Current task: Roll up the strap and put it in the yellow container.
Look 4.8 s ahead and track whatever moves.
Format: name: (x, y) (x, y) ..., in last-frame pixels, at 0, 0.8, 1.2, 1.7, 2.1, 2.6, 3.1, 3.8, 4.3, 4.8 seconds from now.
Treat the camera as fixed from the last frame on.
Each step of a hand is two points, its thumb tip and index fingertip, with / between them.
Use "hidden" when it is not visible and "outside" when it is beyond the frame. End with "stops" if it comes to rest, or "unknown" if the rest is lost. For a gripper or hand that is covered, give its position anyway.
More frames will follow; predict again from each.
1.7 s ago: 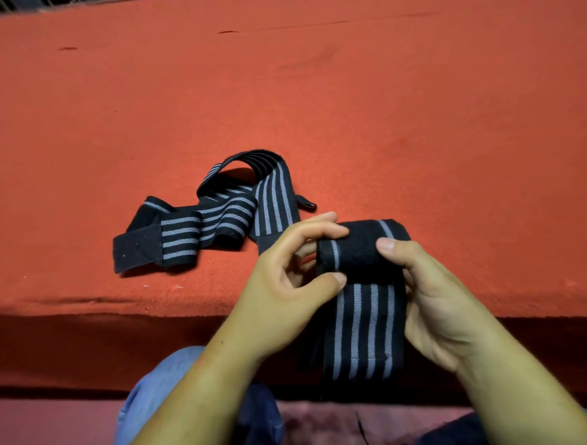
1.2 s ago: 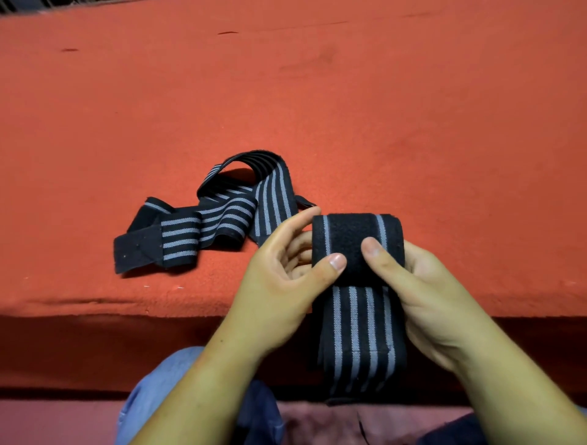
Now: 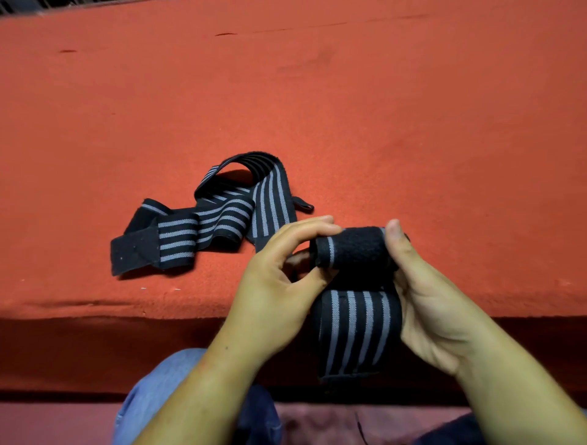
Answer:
black strap with gray stripes: (358, 284) (369, 272) (358, 283) (350, 274) (354, 268) (362, 269) (365, 272) (365, 268) (382, 251) (367, 249)
left hand: (337, 266)/(339, 231) (345, 283)/(353, 255) (329, 251)/(340, 243) (326, 251)/(329, 234) (326, 261)/(323, 219) (332, 266)/(329, 214) (327, 260)/(329, 223) (341, 265)/(343, 239) (317, 284)/(349, 230) (363, 280)/(359, 270)
right hand: (387, 223)/(337, 241) (386, 242)/(379, 204) (359, 270)/(358, 211) (363, 250)/(338, 225) (377, 230)/(331, 237) (376, 243)/(346, 234) (368, 234)/(357, 219) (371, 240)/(369, 199) (392, 232)/(390, 200) (372, 243)/(372, 214)

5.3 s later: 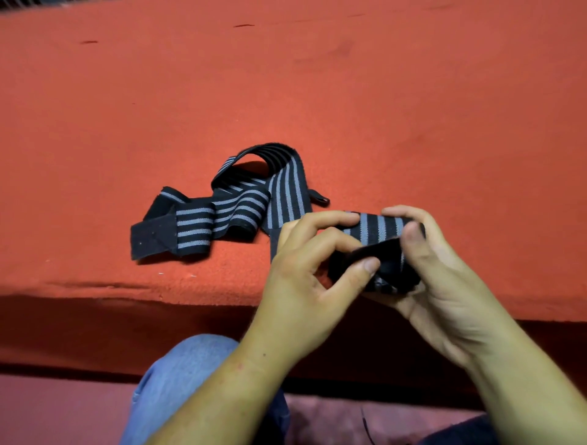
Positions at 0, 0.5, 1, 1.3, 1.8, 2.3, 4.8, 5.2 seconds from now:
black strap with gray stripes: (378, 248) (375, 247) (372, 247) (370, 243) (367, 243) (407, 265) outside hidden
left hand: (370, 258)/(360, 256) (361, 254)/(356, 225) (354, 250)/(342, 213) (354, 243)/(339, 207) (348, 245)/(338, 210) (349, 245)/(356, 212) outside outside
right hand: (409, 227)/(377, 214) (375, 260)/(376, 216) (365, 253)/(375, 218) (364, 251)/(371, 212) (364, 257)/(366, 220) (406, 284)/(415, 248) outside outside

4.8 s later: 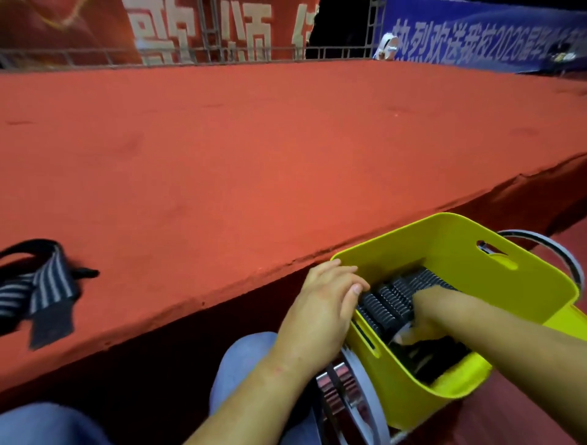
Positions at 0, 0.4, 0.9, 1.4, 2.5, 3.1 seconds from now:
black strap with gray stripes: (32, 289) (32, 289) (32, 289) (20, 303) (54, 290) (90, 273)
left hand: (356, 284)/(367, 283) (263, 284)/(268, 275) (75, 326)/(57, 299) (58, 313)/(56, 292) outside (36, 306)/outside
right hand: (390, 335)/(423, 315) (287, 251)/(311, 264) (112, 315)/(107, 313) (95, 299)/(63, 282) (107, 274)/(97, 274) (114, 266)/(100, 264)

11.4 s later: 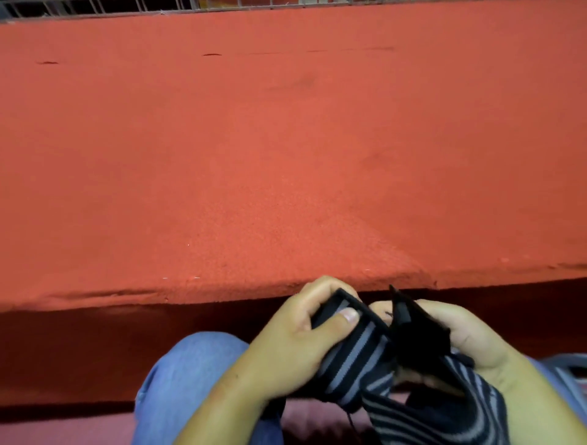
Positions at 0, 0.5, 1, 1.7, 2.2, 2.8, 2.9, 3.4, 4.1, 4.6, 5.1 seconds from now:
black strap with gray stripes: hidden (382, 332) (393, 347) (359, 318) (376, 301) (353, 294) (351, 294) (353, 292) (363, 298) (357, 309) (350, 307)

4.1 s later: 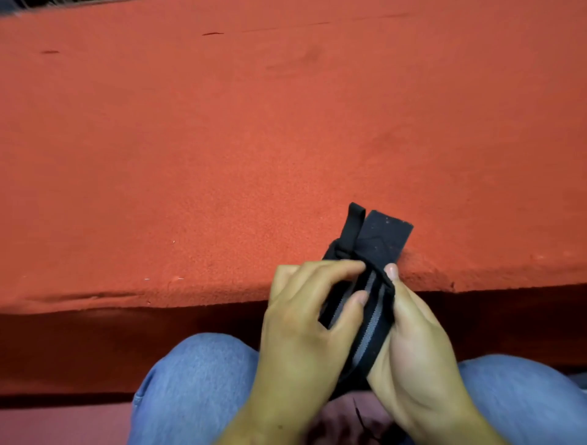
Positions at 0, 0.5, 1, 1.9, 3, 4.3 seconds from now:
black strap with gray stripes: (362, 307) (354, 322) (345, 321) (349, 332) (338, 349) (344, 337)
left hand: (360, 291)/(359, 262) (348, 281)/(340, 257) (333, 277)/(327, 262) (331, 277)/(332, 281) (315, 257)/(319, 278) (313, 265)/(322, 254)
right hand: (388, 272)/(340, 262) (386, 270)/(343, 267) (358, 278)/(324, 274) (356, 279)/(326, 288) (333, 303)/(312, 319) (350, 286)/(332, 308)

